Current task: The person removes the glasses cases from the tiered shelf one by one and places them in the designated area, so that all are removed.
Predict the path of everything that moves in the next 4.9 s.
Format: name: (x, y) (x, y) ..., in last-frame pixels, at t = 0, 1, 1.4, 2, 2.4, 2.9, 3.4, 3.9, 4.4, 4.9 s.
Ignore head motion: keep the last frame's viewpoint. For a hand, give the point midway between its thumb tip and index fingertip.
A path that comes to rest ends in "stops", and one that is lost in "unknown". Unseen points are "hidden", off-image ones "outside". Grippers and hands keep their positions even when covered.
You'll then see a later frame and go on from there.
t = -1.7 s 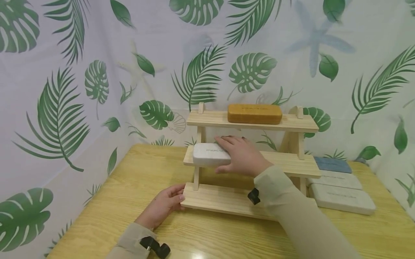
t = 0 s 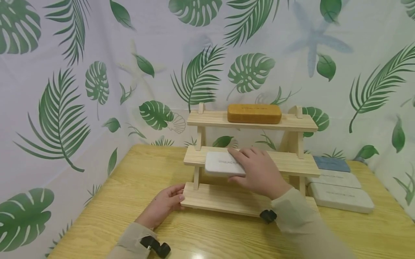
white glasses case: (231, 163) (273, 173) (296, 179) (332, 197) (353, 209) (348, 216) (340, 207) (339, 207) (333, 207) (333, 207)
right hand: (232, 161) (271, 170) (292, 176) (327, 192) (349, 201) (340, 208) (333, 201) (332, 201) (325, 192) (317, 183)

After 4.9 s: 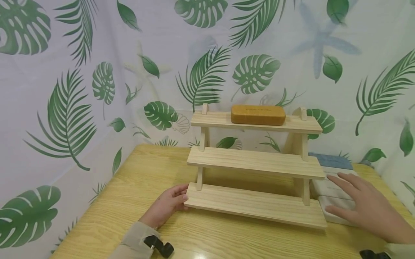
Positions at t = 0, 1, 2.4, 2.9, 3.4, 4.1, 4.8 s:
right hand: (322, 185) (305, 162) (270, 127) (256, 118) (248, 114) (248, 117) (251, 122)

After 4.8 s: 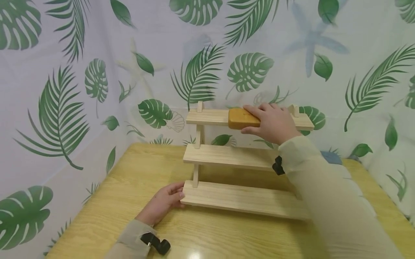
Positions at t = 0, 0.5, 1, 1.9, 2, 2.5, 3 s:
orange-brown glasses case: (254, 119) (260, 125) (271, 138) (334, 195) (340, 201) (350, 216) (348, 225)
right hand: (246, 120) (252, 125) (264, 139) (319, 189) (325, 195) (337, 209) (334, 216)

